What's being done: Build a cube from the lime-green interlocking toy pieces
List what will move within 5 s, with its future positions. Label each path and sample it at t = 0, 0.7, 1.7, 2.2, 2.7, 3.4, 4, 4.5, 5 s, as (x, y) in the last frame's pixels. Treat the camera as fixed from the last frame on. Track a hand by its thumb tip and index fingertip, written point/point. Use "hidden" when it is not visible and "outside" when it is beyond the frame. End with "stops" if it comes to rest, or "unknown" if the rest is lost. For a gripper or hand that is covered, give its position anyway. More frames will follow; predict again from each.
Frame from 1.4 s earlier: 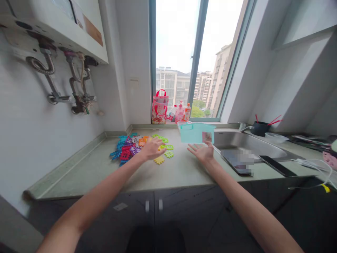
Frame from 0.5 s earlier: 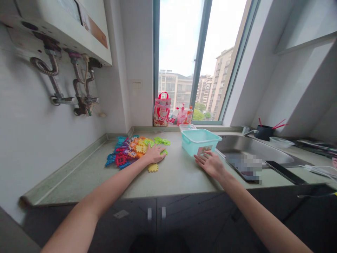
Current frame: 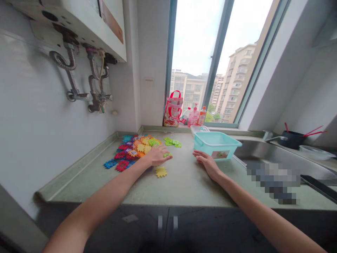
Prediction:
stack of lime-green toy pieces: (166, 146) (166, 146) (165, 152) (168, 151) (174, 151) (180, 155) stops
yellow square toy piece: (161, 172) (161, 172) (161, 172) (161, 172) (161, 172) (161, 172) (161, 172) (161, 172) (167, 161)
left hand: (173, 158)/(171, 155) (169, 156)/(165, 148) (155, 149)/(158, 143) unknown
right hand: (196, 157)/(194, 153) (168, 142)/(169, 136) (168, 159)/(167, 150) (163, 156)/(161, 151) (171, 156)/(164, 155) (189, 155)/(187, 151) (187, 158)/(183, 153) (186, 156)/(182, 154) (185, 154)/(185, 150)

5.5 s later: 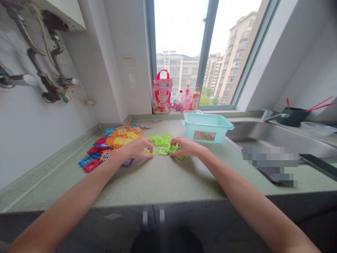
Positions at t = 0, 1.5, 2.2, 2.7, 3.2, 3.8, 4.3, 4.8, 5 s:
stack of lime-green toy pieces: (163, 147) (161, 151) (160, 149) (158, 151) (159, 153) (157, 154) (157, 155) (159, 152) (160, 152)
left hand: (154, 156)/(151, 155) (156, 163)/(156, 153) (159, 160)/(161, 143) (158, 164)/(161, 143) (156, 159)/(154, 154) (152, 157)/(151, 154) (151, 149)/(151, 142) (160, 155)/(158, 150) (160, 156)/(159, 150)
right hand: (171, 155)/(171, 147) (173, 154)/(166, 147) (169, 153)/(165, 149) (160, 157)/(157, 151) (168, 157)/(162, 148) (164, 157)/(162, 153) (162, 157)/(160, 153) (177, 149)/(175, 144) (177, 151)/(174, 146)

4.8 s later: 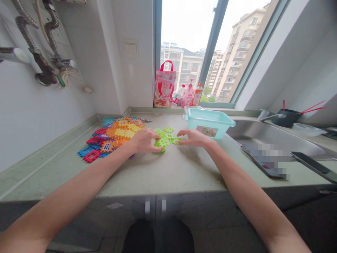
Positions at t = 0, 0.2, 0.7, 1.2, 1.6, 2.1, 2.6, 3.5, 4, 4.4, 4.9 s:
left hand: (163, 148)/(160, 142) (163, 148)/(161, 142) (157, 151)/(160, 143) (149, 138)/(154, 133) (155, 138)/(156, 136) (156, 145)/(159, 135) (146, 132)/(148, 130) (153, 136)/(152, 126) (151, 138)/(155, 131) (152, 136)/(154, 129) (158, 143)/(161, 140)
right hand: (179, 142)/(177, 138) (179, 145)/(176, 140) (177, 135)/(174, 131) (166, 140)/(162, 138) (176, 139)/(169, 136) (176, 135)/(176, 131) (160, 144)/(159, 142) (174, 134)/(169, 130) (166, 137)/(161, 134) (165, 142)/(160, 139) (170, 136)/(167, 129)

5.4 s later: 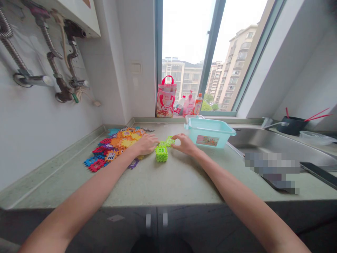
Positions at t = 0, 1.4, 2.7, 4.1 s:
lime-green square toy piece: (170, 139) (170, 139) (175, 143) (205, 120)
left hand: (155, 147)/(160, 145) (154, 141)/(157, 141) (146, 141)/(151, 140) (146, 142)/(150, 142)
right hand: (172, 145)/(171, 140) (174, 148)/(174, 147) (173, 146)/(172, 145) (202, 123)/(203, 118)

